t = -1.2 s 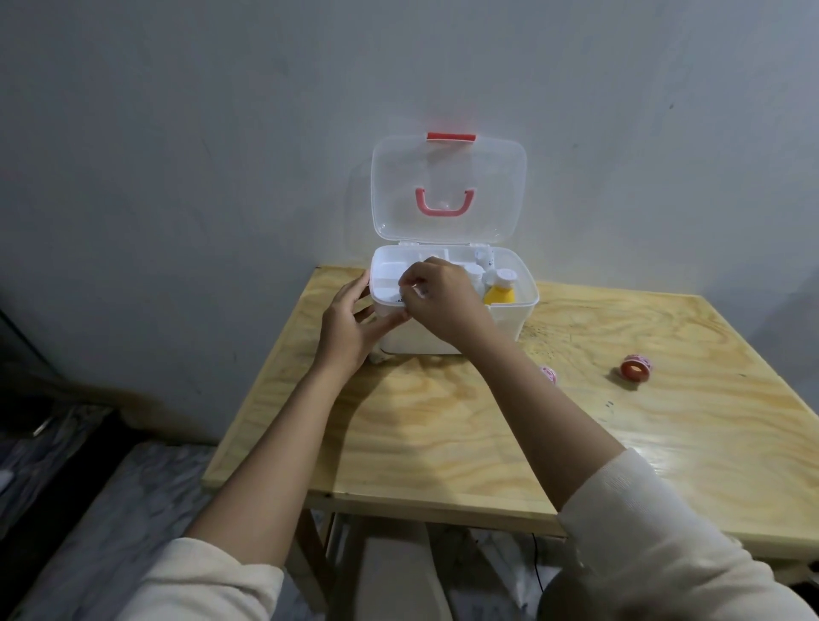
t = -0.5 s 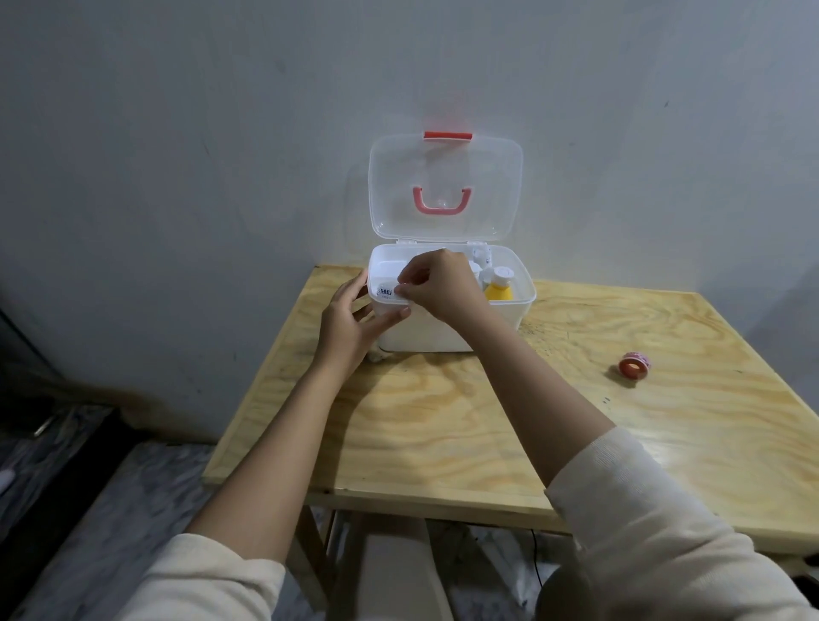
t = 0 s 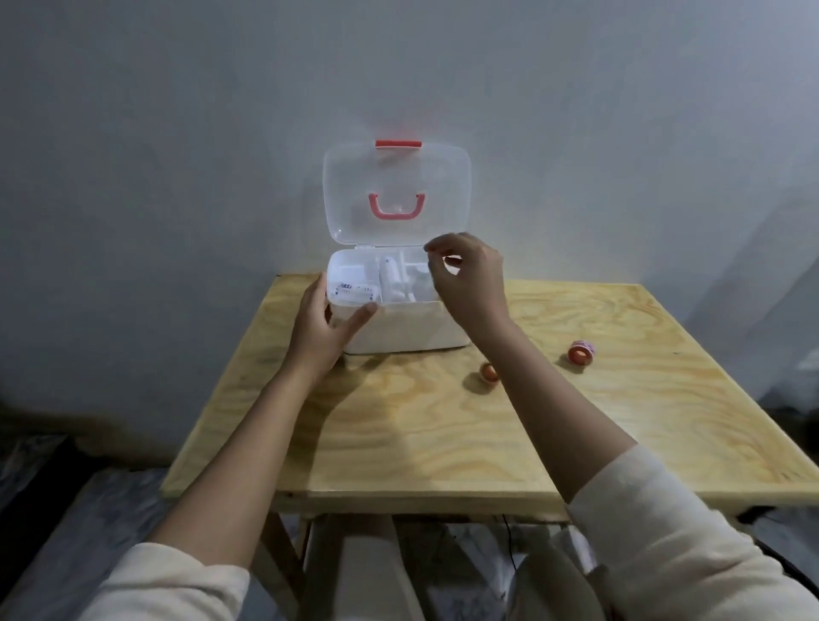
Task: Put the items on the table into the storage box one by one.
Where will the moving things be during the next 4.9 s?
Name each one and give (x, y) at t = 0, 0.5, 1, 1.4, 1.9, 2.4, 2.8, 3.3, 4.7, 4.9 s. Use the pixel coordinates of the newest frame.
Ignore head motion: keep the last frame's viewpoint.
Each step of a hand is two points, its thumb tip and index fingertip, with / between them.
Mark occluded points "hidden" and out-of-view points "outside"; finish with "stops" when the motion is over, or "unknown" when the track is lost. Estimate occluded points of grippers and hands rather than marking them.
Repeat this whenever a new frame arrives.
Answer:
red and white tape roll: (490, 373) (490, 373) (477, 374) (495, 348) (372, 241) (358, 265) (361, 267) (354, 269) stops
red and white tape roll: (581, 353) (574, 354) hidden hidden hidden hidden hidden (361, 256) (366, 264) (373, 260)
left hand: (379, 301)/(353, 274) (389, 292)/(336, 264) (390, 291)/(340, 266) (389, 293)/(334, 263) (388, 293)/(339, 264) (382, 296)/(336, 268) (381, 295)/(346, 267) (383, 294)/(342, 265) (378, 298)/(330, 262) (379, 296)/(336, 262)
right hand: (438, 254)/(427, 249) (551, 343)/(563, 335) (456, 372)/(464, 351) (472, 344)/(478, 346) (349, 248)/(360, 242) (339, 277)/(344, 259) (356, 269)/(354, 254) (362, 254)/(354, 245) (369, 264)/(360, 259) (365, 241)/(364, 234)

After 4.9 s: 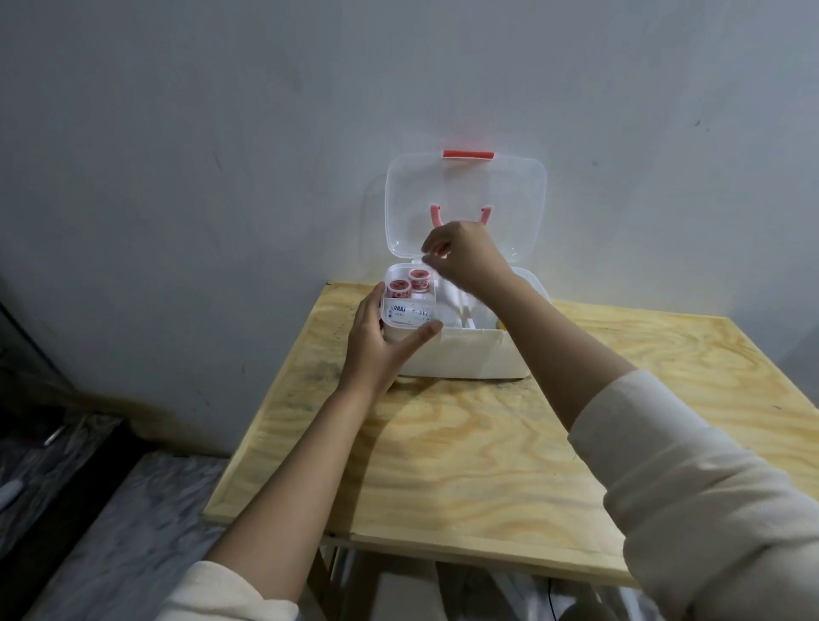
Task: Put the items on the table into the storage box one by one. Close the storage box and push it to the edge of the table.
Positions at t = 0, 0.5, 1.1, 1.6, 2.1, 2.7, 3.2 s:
white first-aid box with clear lid and red latch: (462, 323) (466, 319) (472, 317) (478, 313) stops
left hand: (437, 321)/(391, 279) (443, 318)/(397, 280) (441, 319)/(396, 280) (448, 317)/(414, 275) (450, 292)/(415, 271) stops
right hand: (423, 258)/(422, 250) (555, 171)/(541, 184) (564, 234)/(561, 225) (553, 303)/(561, 282) (545, 285)/(550, 280) (494, 333)/(529, 274) (523, 301)/(568, 275)

